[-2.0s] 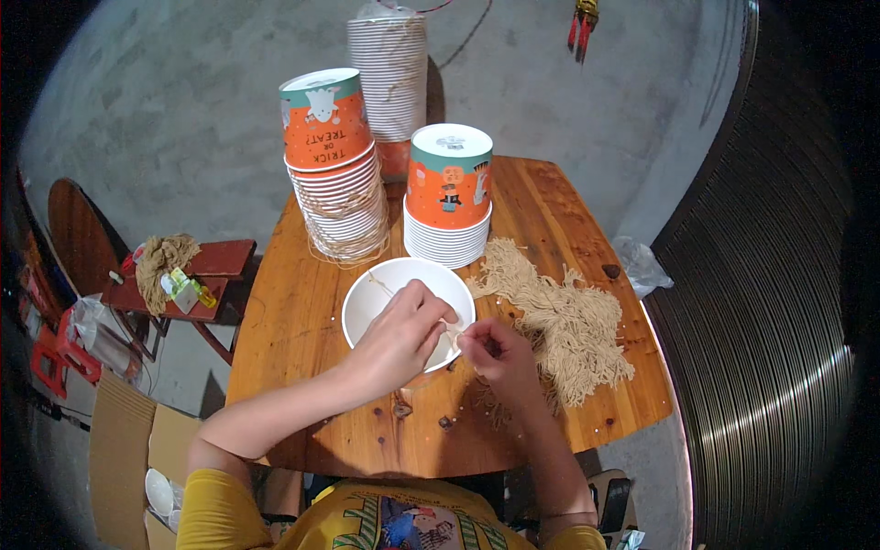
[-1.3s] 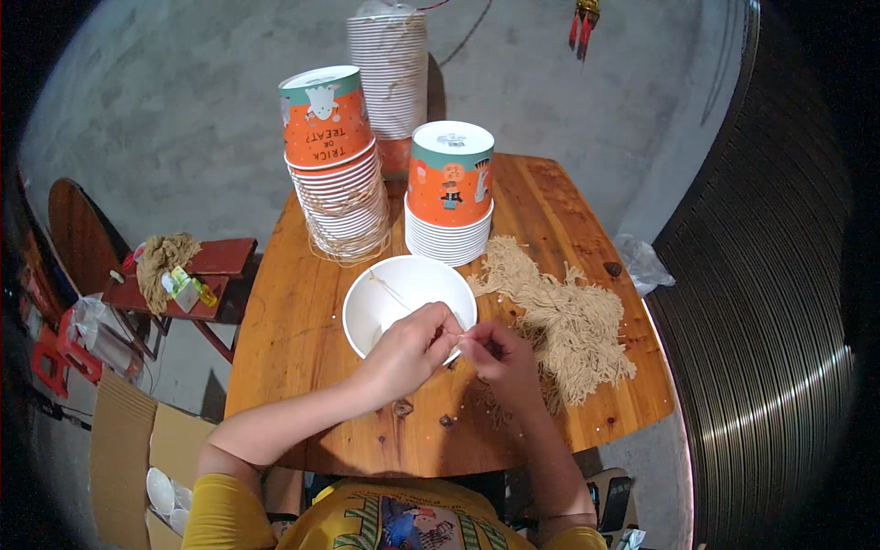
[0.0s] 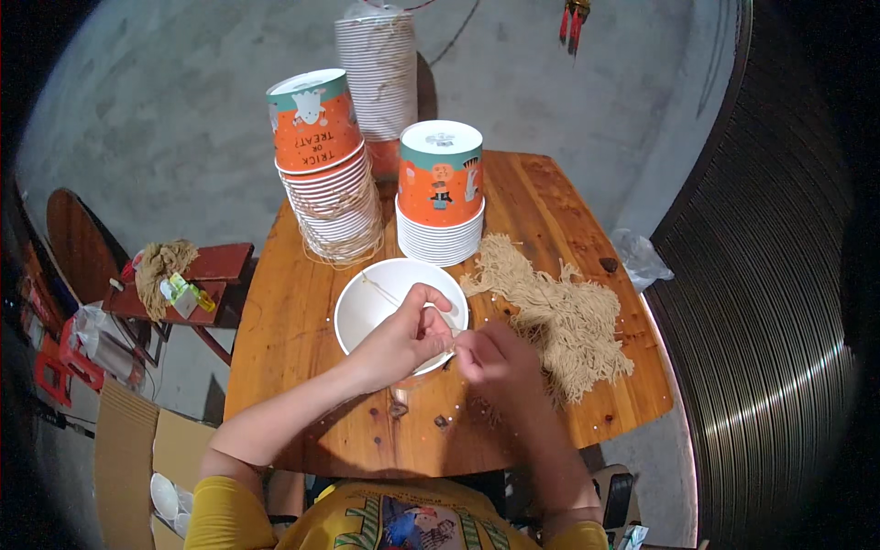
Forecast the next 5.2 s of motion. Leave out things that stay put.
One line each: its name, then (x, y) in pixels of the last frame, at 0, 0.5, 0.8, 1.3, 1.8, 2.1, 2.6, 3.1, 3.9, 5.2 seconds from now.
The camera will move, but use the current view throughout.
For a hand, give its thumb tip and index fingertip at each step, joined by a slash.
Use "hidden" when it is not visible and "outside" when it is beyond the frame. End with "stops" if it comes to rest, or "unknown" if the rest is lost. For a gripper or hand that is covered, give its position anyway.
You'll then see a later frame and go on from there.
orange Halloween paper bucket: (400, 315) (400, 316) (402, 315) (401, 312) (401, 313) (399, 311) (397, 308) (400, 310) (401, 307) (305, 334)
piece of jute twine: (452, 334) (455, 345) (456, 343) (457, 335) (457, 339) (457, 340) (459, 340) (457, 336) (450, 353) hidden
left hand: (449, 339)/(446, 314) (449, 339)/(450, 316) (450, 341)/(453, 320) (453, 351)/(455, 325) (446, 347)/(445, 344) (454, 349)/(451, 340) (454, 346)/(450, 340) (450, 336)/(440, 335) (417, 367)/(409, 353) (309, 262)/(324, 252)
right hand: (468, 343)/(470, 341) (466, 353)/(471, 339) (466, 350)/(471, 338) (470, 338)/(471, 338) (470, 341)/(471, 340) (470, 343)/(471, 340) (471, 343)/(472, 341) (468, 341)/(462, 332) (475, 359)/(474, 348) (422, 314)/(423, 314)

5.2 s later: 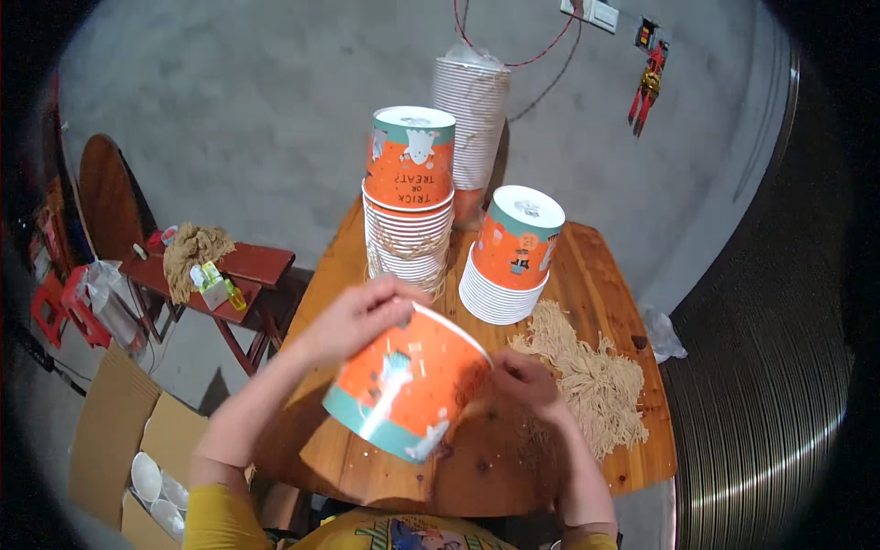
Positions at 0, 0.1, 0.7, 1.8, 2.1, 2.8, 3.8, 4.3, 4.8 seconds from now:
orange Halloween paper bucket: (407, 381) (393, 355) (411, 128) (411, 153) stops
orange Halloween paper bucket: (517, 239) (517, 239) (517, 239) (523, 218) (535, 195) (512, 276) (462, 361) (462, 361) (465, 355)
piece of jute twine: hidden hidden hidden hidden hidden hidden (511, 431) (492, 444) (521, 397)
left hand: (406, 307)/(416, 298) (392, 261)/(405, 243) (327, 125)/(338, 110) (488, 193)/(486, 179) (503, 174)/(491, 152) (487, 237)/(467, 178) (472, 454)/(480, 447) (477, 452)/(457, 448) (495, 406)/(494, 374)
right hand: (492, 371)/(490, 370) (483, 343)/(479, 351) (450, 168)/(450, 177) (557, 213)/(566, 203) (561, 197)/(583, 178) (579, 350)/(581, 329) (545, 422)/(550, 415) (505, 443)/(503, 426) (532, 405)/(532, 407)

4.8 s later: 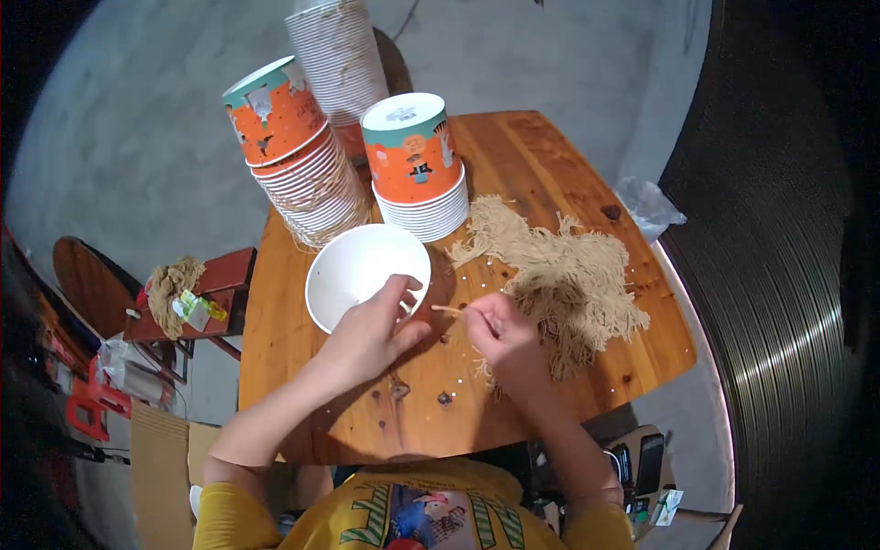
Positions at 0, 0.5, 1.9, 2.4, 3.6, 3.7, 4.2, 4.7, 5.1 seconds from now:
orange Halloween paper bucket: (369, 282) (358, 293) (385, 297) (394, 301) (403, 301) stops
piece of jute twine: (454, 311) (410, 306) (442, 317) (453, 300) (469, 310) (470, 311) (474, 310) (475, 310) (465, 321)
left hand: (423, 329)/(414, 294) (368, 334)/(389, 282) (436, 300)/(440, 298) (455, 328)/(458, 321) (459, 315)/(463, 308) (460, 311)/(463, 308) (473, 317)/(469, 325) (472, 316)/(470, 322) (462, 320)/(469, 314)
right hand: (470, 317)/(472, 319) (426, 317)/(438, 317) (453, 331)/(463, 331) (450, 289)/(456, 292) (479, 304)/(477, 312) (478, 307)/(478, 314) (484, 290)/(484, 300) (477, 329)/(487, 327) (455, 338)/(466, 336)

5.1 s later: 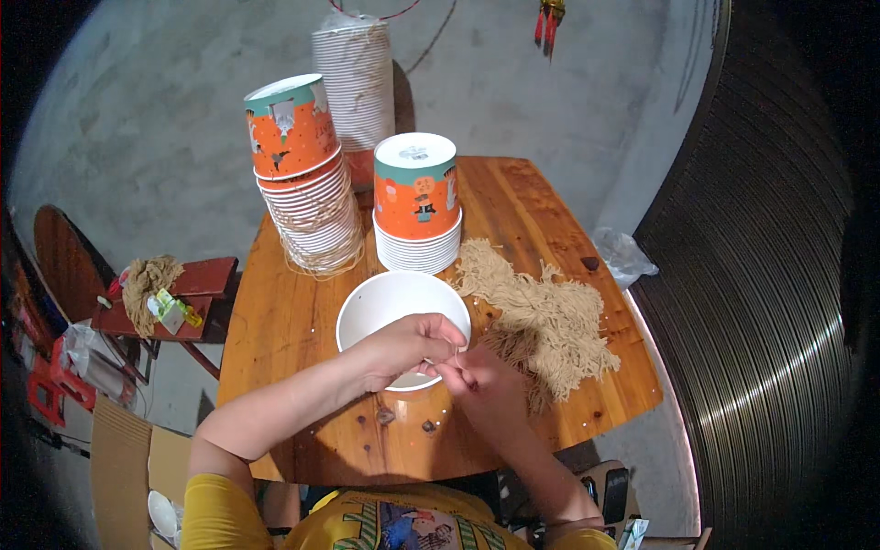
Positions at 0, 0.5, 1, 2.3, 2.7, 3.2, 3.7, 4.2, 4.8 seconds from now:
left hand: (454, 353)/(460, 348) (445, 358)/(448, 336) (446, 357)/(448, 349) (449, 353)/(453, 324) (454, 357)/(453, 328) (451, 356)/(452, 327) (443, 351)/(449, 328) (445, 350)/(451, 326) (444, 351)/(446, 336)
right hand: (445, 369)/(455, 368) (453, 358)/(465, 346) (458, 357)/(468, 347) (471, 358)/(471, 347) (462, 351)/(467, 348) (461, 355)/(468, 346) (467, 354)/(473, 349) (471, 357)/(474, 351) (471, 373)/(479, 367)

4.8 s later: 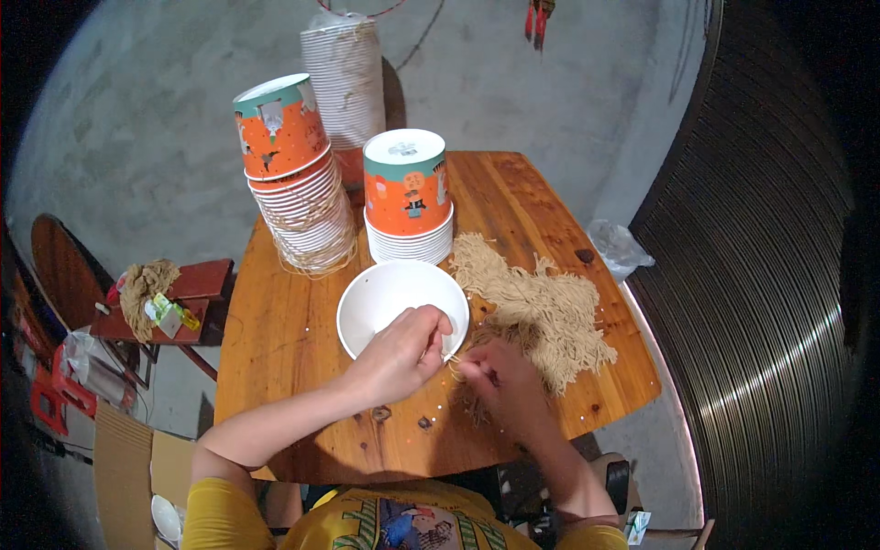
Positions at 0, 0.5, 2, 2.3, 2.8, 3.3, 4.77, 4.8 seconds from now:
orange Halloween paper bucket: (401, 316) (405, 309) (375, 312) (371, 309) stops
piece of jute twine: (454, 360) (454, 359) (436, 297) (432, 303) (447, 307) (462, 311) (419, 309) (424, 312)
left hand: (438, 346)/(440, 331) (422, 372)/(416, 359) (314, 289)/(330, 286) (334, 279)/(342, 262) (438, 355)/(445, 366) (439, 335)/(460, 316) (406, 327)/(401, 331) (404, 325)/(400, 329)
right hand: (465, 368)/(473, 361) (487, 366)/(489, 359) (552, 313)/(537, 304) (496, 322)/(490, 311) (496, 315)/(485, 311) (457, 330)/(453, 331) (429, 341)/(435, 337) (431, 341)/(436, 337)

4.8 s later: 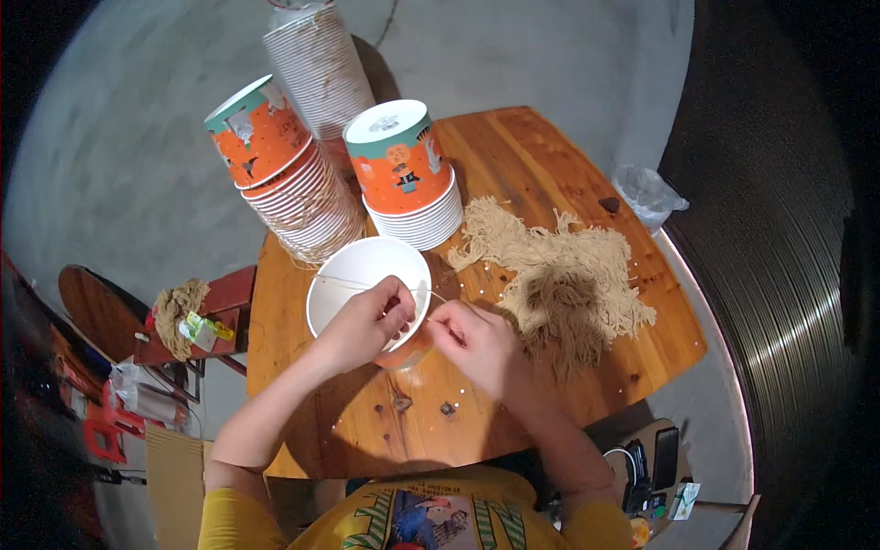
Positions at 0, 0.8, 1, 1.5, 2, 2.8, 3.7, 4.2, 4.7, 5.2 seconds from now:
orange Halloween paper bucket: (370, 297) (376, 299) (375, 300) (386, 299) (384, 300) (389, 290) (386, 291) (384, 288) (388, 290) (392, 286)
piece of jute twine: (429, 293) (429, 293) (430, 293) (432, 287) (434, 303) (422, 295) (415, 264) (417, 268) (440, 292) (441, 291)
left hand: (410, 310)/(406, 314) (402, 304)/(398, 306) (400, 310)/(408, 301) (419, 320)/(424, 309) (426, 310)/(435, 312) (413, 297)/(419, 291) (446, 298)/(446, 305) (441, 291)/(439, 300) (436, 306)/(440, 283) (439, 306)/(439, 283)
right hand: (439, 324)/(444, 319) (454, 292)/(449, 287) (454, 305)/(449, 299) (449, 303)/(448, 297) (452, 300)/(448, 293) (438, 302)/(444, 298) (443, 267)/(437, 262) (451, 297)/(456, 293) stops

